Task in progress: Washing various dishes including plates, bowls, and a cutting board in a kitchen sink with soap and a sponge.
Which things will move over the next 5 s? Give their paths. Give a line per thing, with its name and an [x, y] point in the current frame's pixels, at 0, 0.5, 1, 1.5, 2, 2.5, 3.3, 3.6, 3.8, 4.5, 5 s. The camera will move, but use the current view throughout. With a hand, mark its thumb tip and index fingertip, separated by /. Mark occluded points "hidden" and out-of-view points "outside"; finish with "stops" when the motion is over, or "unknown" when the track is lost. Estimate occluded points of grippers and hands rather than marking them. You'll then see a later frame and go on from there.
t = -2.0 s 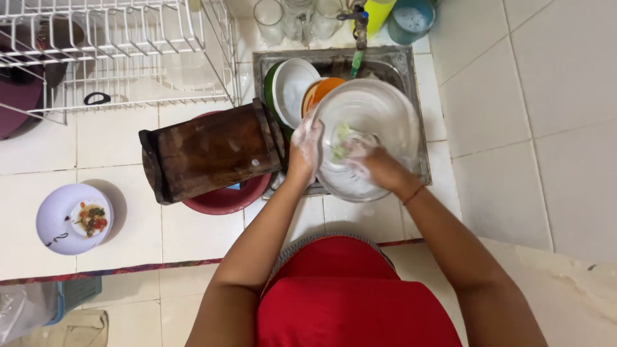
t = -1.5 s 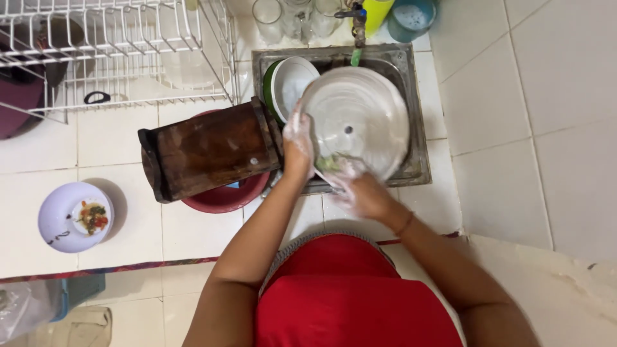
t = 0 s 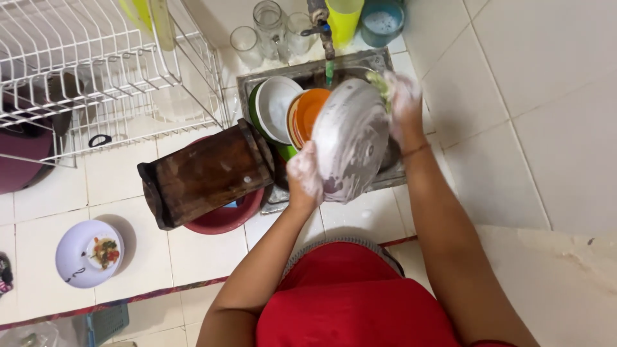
round metal pot lid: [351, 140] [335, 145] [325, 129] [348, 139] [353, 138] [360, 133] [349, 128] [347, 124] [344, 110] stops
green sponge: [380, 87] [343, 102] [365, 150] [315, 158] [346, 150] [372, 143] [370, 167] [352, 173] [329, 163] [278, 177] [288, 179]
dark wooden tray: [206, 173] [206, 173] [206, 173] [206, 173] [206, 173] [206, 173] [206, 173] [202, 180] [192, 184] [201, 169] [206, 168]
left hand: [309, 145]/[322, 153] [292, 140]/[303, 160] [262, 134]/[282, 118] [305, 151]/[317, 159] [347, 183]/[349, 179] [335, 161]/[341, 161] [255, 137]/[251, 126] [231, 203]/[221, 175] [210, 190]/[190, 170] [168, 192]/[157, 204] [159, 210]/[150, 205]
right hand: [396, 79]/[392, 75] [334, 118]/[338, 104] [361, 157]/[366, 147] [318, 150]/[313, 138] [348, 155]/[342, 138] [379, 154]/[376, 132] [360, 171]/[372, 162] [343, 175]/[353, 159] [315, 161]/[325, 159] [254, 161]/[266, 167] [273, 156]/[276, 160]

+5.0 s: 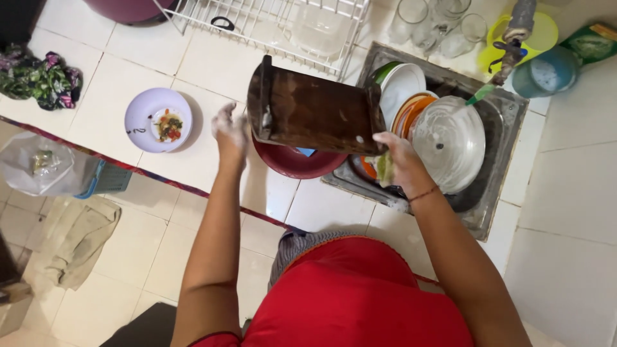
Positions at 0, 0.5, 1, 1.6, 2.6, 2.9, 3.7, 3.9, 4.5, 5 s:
green sponge: [385, 168] [464, 223] [500, 255] [475, 241] [567, 55] [585, 42] outside outside [593, 39] [562, 92]
dark wooden tray: [316, 111] [407, 158] [495, 176] [475, 164] [472, 173] stops
dark red plastic basin: [299, 157] [320, 123] [364, 103] [310, 120] [300, 122] stops
light blue plastic cup: [306, 151] [318, 125] [387, 164] [387, 164] [417, 153] [461, 121] [487, 107] [484, 115] [504, 122] [496, 120]
blue tap handle: [511, 48] [511, 48] [511, 48] [511, 48] [511, 48] [511, 48] [542, 33] [535, 37] [500, 49] [500, 49]
left hand: [244, 120]/[238, 111] [291, 140]/[285, 112] [348, 141]/[356, 97] [282, 147]/[254, 120] [403, 182]/[408, 142] [450, 156]/[443, 114] [491, 115]/[467, 86] [485, 111]/[466, 98] [494, 109]/[483, 129] [481, 100]/[483, 122]
right hand: [378, 137]/[376, 141] [471, 193]/[470, 191] [508, 249]/[524, 233] [486, 207]/[473, 216] [563, 58]/[560, 56] [572, 51]/[574, 44] [527, 28]/[522, 34] [513, 43]/[514, 47] [573, 56]/[581, 41] [573, 94]/[570, 85]

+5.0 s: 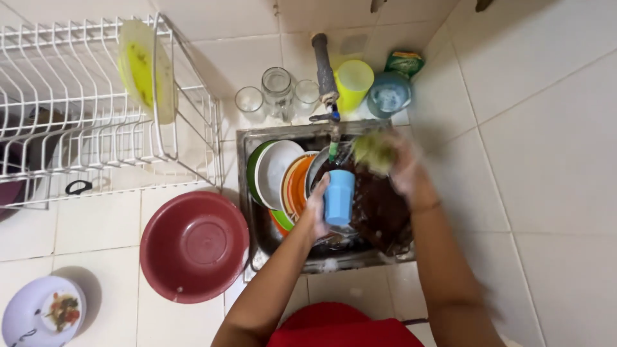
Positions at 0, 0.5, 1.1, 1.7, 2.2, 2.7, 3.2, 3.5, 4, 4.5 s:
green sponge: [373, 152] [330, 229] [330, 235] [334, 228] [341, 241] [324, 228] [342, 238] [332, 231] [334, 238] [331, 217]
light blue plastic cup: [338, 197] [336, 198] [330, 219] [333, 219] [333, 219] [332, 227] [333, 221] [329, 221] [331, 218] [326, 227]
left hand: [326, 175]/[343, 184] [322, 188]/[343, 197] [319, 198]/[337, 199] [320, 206]/[333, 202] [317, 201]/[346, 210] [317, 203]/[338, 207] [317, 198]/[344, 210] [311, 198]/[344, 204] [312, 200]/[340, 205] [322, 199]/[342, 202]
right hand: [385, 146]/[380, 139] [330, 225]/[333, 214] [331, 223]/[334, 209] [331, 218]/[338, 200] [328, 240]/[335, 229] [330, 222]/[335, 215] [331, 232]/[337, 227] [327, 227]/[335, 215] [319, 243]/[327, 234] [331, 220]/[344, 203]

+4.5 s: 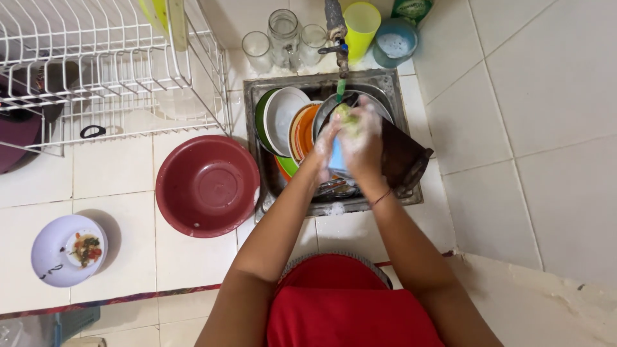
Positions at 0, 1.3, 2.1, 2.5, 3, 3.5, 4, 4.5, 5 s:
green sponge: [347, 118] [385, 109] hidden hidden hidden hidden hidden hidden hidden
light blue plastic cup: [338, 150] [354, 150] [340, 167] [346, 167] [350, 167] [351, 168] [350, 165] stops
left hand: [336, 113]/[354, 121] [367, 175]/[341, 121] [329, 183]/[339, 156] [334, 170]/[345, 149] [338, 170]/[349, 149] [337, 164]/[352, 150] [335, 161]/[349, 147] [338, 168]/[350, 150] [342, 161]/[357, 145]
right hand: [346, 127]/[358, 111] [415, 82]/[387, 88] [349, 177]/[344, 175] [338, 167]/[334, 165] [343, 171]/[340, 165] [340, 171]/[332, 163] [342, 172]/[335, 167] [350, 175]/[336, 166] [351, 176]/[343, 163]

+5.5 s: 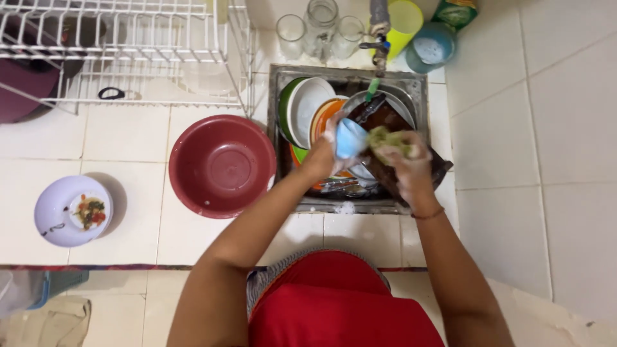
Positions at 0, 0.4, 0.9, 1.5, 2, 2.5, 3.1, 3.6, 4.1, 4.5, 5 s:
green sponge: [388, 143] [364, 134] [348, 158] [355, 149] [374, 143] [383, 151] [375, 176] [369, 183] [386, 153] [404, 102] [423, 23]
dark red plastic basin: [223, 166] [223, 166] [223, 166] [223, 166] [223, 166] [223, 166] [223, 166] [223, 166] [214, 166] [279, 155] [328, 144]
light blue plastic cup: [350, 140] [358, 159] [356, 139] [350, 138] [347, 135] [318, 72] outside outside stops
left hand: [356, 157]/[344, 110] [350, 133]/[353, 123] [335, 120]/[353, 131] [335, 112]/[368, 129] [339, 113]/[347, 120] [327, 58]/[299, 51] outside [314, 29]/[286, 6] [181, 184]/[163, 185] [243, 188]/[236, 169] [296, 165]/[292, 131]
right hand: [379, 151]/[386, 135] [357, 138]/[365, 125] [339, 156]/[349, 143] [348, 145]/[372, 119] [365, 145]/[372, 131] [399, 145]/[375, 138] [375, 171]/[368, 160] [381, 172]/[363, 168] [393, 141]/[380, 134] [419, 80]/[399, 82] [418, 27]/[423, 19]

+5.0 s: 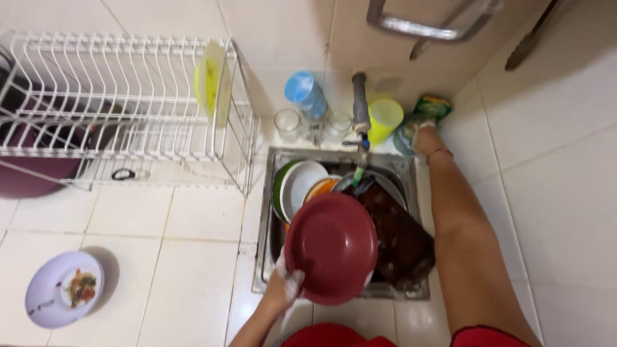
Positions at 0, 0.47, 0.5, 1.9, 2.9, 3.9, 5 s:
green sponge: [416, 129] [426, 131] [427, 136] [329, 264] [321, 275] [328, 282] [352, 251]
dark red plastic basin: [331, 248] [341, 242] [341, 242] [349, 235] [343, 233] [357, 237] [369, 264]
left hand: [298, 277]/[295, 240] [313, 271]/[302, 242] [314, 269]/[303, 240] [317, 270]/[313, 246] [310, 267]/[309, 241] [312, 256]/[325, 247] [325, 267]/[324, 244]
right hand: [412, 132]/[416, 126] [420, 135]/[424, 134] [423, 138]/[425, 138] [338, 270]/[329, 264] [327, 292]/[328, 268] [330, 280]/[329, 269] [353, 256]/[354, 241]

